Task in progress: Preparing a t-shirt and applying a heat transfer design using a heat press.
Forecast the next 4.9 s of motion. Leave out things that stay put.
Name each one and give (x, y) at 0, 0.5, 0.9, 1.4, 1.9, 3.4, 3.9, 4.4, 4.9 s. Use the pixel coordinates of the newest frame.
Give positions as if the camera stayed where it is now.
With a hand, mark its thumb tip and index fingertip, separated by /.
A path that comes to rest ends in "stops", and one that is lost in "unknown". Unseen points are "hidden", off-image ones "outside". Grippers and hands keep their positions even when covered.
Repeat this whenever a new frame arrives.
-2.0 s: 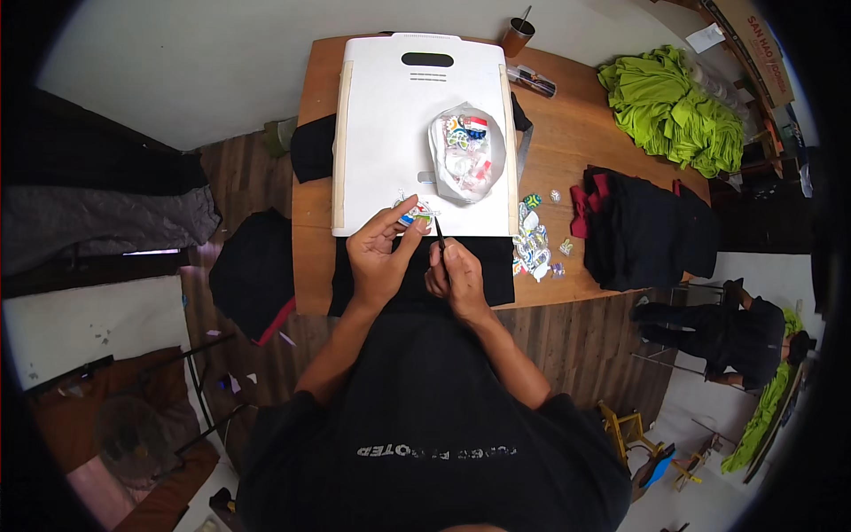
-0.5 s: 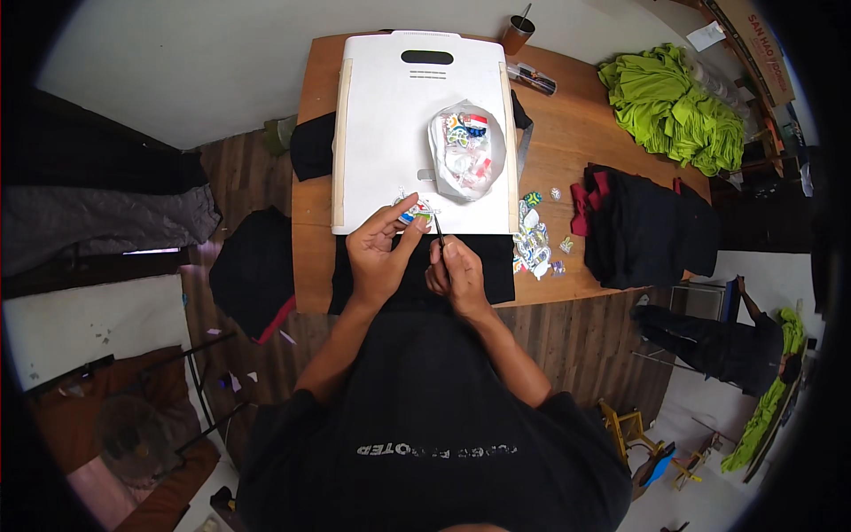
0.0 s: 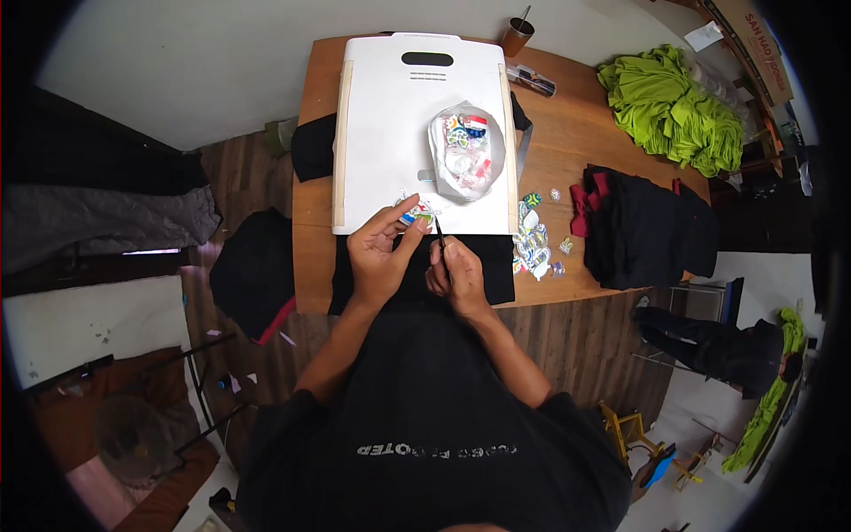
small colorful transfer sticker: (416, 215) (417, 213) (411, 199) (417, 207) (423, 229) (467, 236) hidden hidden hidden
black thread snips: (440, 238) (441, 235) (448, 231) (465, 211) (469, 231) (486, 247) (497, 244) (480, 243) (485, 231)
left hand: (417, 221)/(411, 192) (417, 219)/(411, 189) (401, 207)/(403, 178) (412, 212)/(409, 182) (419, 235)/(417, 206) (439, 245)/(423, 217) (385, 316)/(387, 315) (367, 337)/(363, 336) (364, 316)/(356, 311)
right hand: (445, 242)/(428, 259) (446, 239)/(428, 256) (453, 233)/(429, 244) (443, 213)/(428, 205) (437, 226)/(436, 225) (484, 234)/(463, 222) (481, 237)/(479, 243) (472, 238)/(479, 232) (474, 238)/(484, 227)

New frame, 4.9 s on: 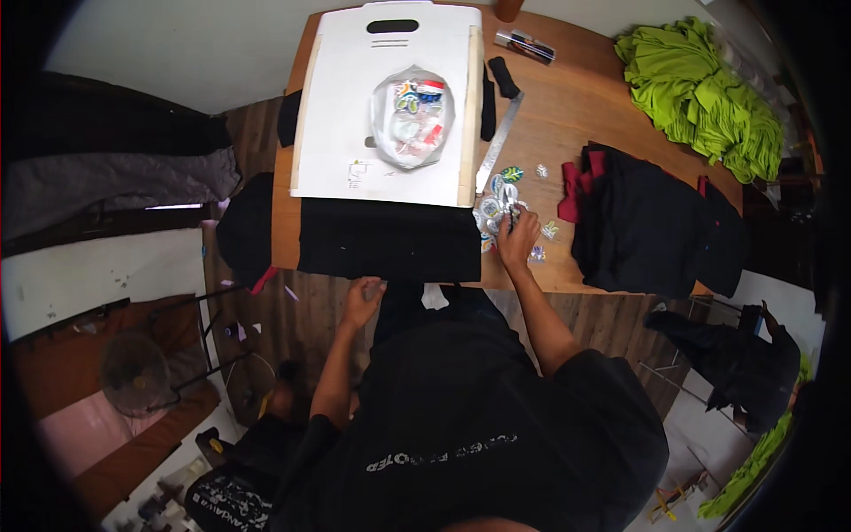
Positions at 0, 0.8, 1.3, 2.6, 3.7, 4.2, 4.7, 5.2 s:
black t-shirt with round logo: (388, 239) (417, 233) (431, 224) (449, 222) (420, 226) (419, 228) (418, 230) (406, 237)
left hand: (381, 283)/(375, 278) (433, 279)/(430, 285) (449, 279)/(450, 281) (463, 278)/(463, 272) (440, 279)/(436, 287) (438, 278)/(434, 286) (439, 277)/(434, 286) (404, 282)/(425, 255)
right hand: (500, 216)/(511, 205) (475, 288)/(476, 267) (449, 284)/(450, 273) (394, 276)/(386, 255) (511, 222)/(526, 206) (494, 249)/(509, 230) (498, 260)/(514, 246) (389, 295)/(391, 285)

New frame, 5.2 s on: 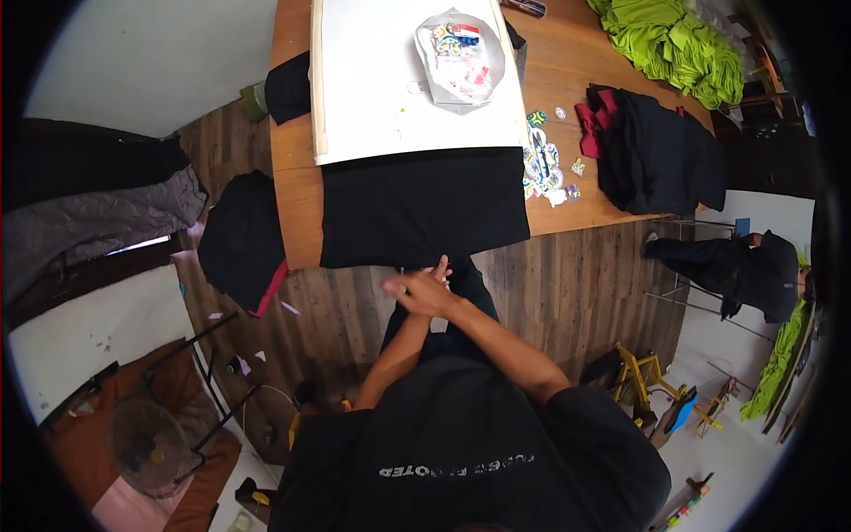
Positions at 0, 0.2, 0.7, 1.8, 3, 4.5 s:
plastic bag of transfers: (460, 61) (460, 61) (460, 61) (443, 70) (547, 69) (547, 69)
white heat press lid: (416, 61) (416, 61) (416, 61) (416, 61) (389, 84) (368, 17)
black t-shirt with round logo: (424, 202) (425, 199) (423, 204) (412, 125) stops
left hand: (396, 268)/(411, 236) (399, 262)/(426, 240) (440, 255)/(436, 261) (324, 291)/(313, 286) (335, 229)/(316, 214) (312, 105)/(273, 74)
right hand: (384, 286)/(383, 276) (395, 262)/(400, 239) (372, 311)/(367, 300) (409, 126)/(437, 105) (489, 186)/(486, 210) (360, 102)/(332, 75)

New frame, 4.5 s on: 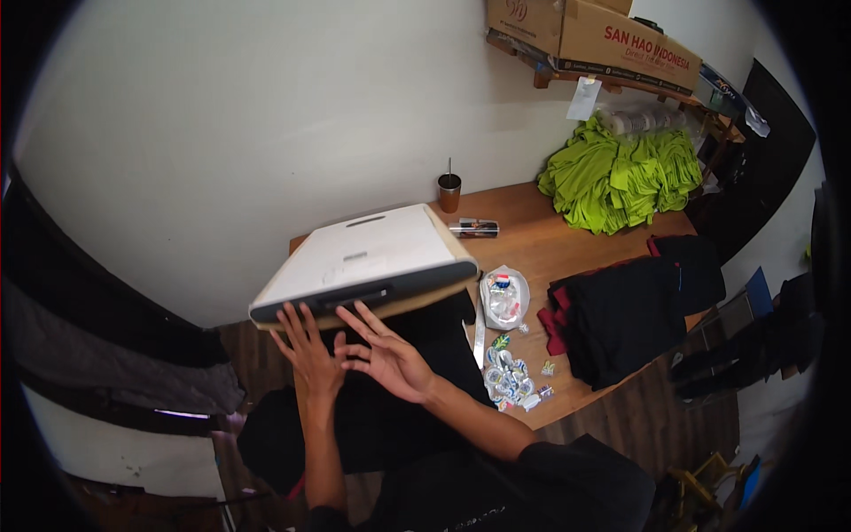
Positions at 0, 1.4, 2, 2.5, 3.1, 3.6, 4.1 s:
white heat press lid: (366, 255) (374, 190) stops
small rolled black cloth: hidden (467, 273) (460, 288) (462, 283) (445, 283) (438, 280) (444, 289)
left hand: (334, 328)/(298, 300) (350, 425)/(317, 410) (382, 409)/(345, 391) (384, 405)/(348, 387) (362, 416)/(334, 401) (354, 421)/(331, 408) (350, 421)/(330, 409)
right hand: (370, 333)/(346, 306) (471, 282)/(472, 270) (470, 293)/(464, 280) (469, 288)/(464, 276) (452, 288)/(446, 276) (445, 283)/(441, 272) (439, 298)/(451, 291)

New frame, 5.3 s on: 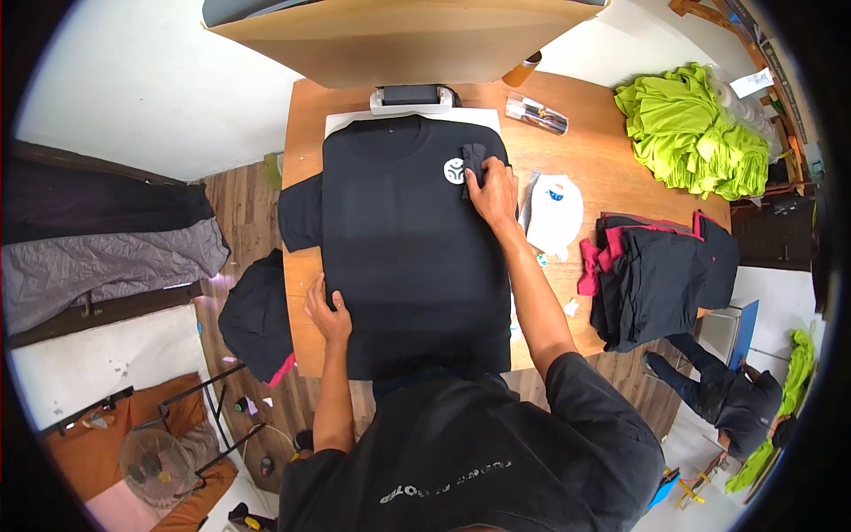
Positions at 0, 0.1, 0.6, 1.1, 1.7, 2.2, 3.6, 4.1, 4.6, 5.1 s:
small rolled black cloth: (473, 166) (468, 162) (451, 165) (450, 172) (448, 157) (447, 170) (527, 161) (520, 145) stops
right hand: (463, 169)/(478, 166) (458, 169)/(474, 165) (443, 172)/(456, 165) (457, 177)/(458, 164) (455, 162)/(454, 150) (452, 174)/(451, 162) (527, 165)/(533, 158) (414, 226)/(417, 199) (503, 254)/(517, 231) (476, 274)/(487, 248)

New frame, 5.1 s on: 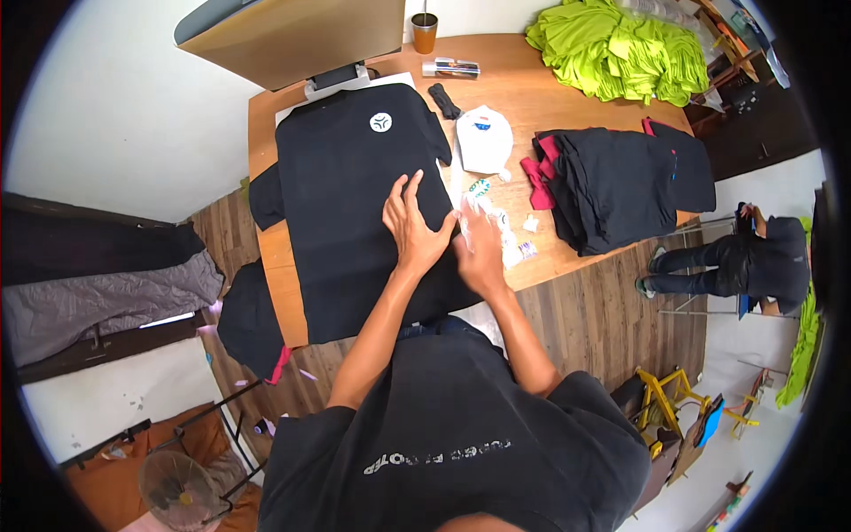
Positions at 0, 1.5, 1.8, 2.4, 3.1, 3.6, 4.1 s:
black t-shirt with round logo: (366, 209) (402, 199) (407, 205) (381, 186) stops
left hand: (447, 208)/(411, 170) (351, 331)/(350, 331) (347, 335)/(336, 323) (280, 274)/(264, 257) (252, 168)/(260, 170) (281, 176)/(266, 170) (335, 214)/(319, 192)
right hand: (453, 241)/(457, 213) (511, 264)/(516, 261) (517, 283)/(523, 270) (544, 190)/(548, 177) (503, 109)/(501, 121) (481, 124)/(481, 123) (441, 142)/(436, 124)

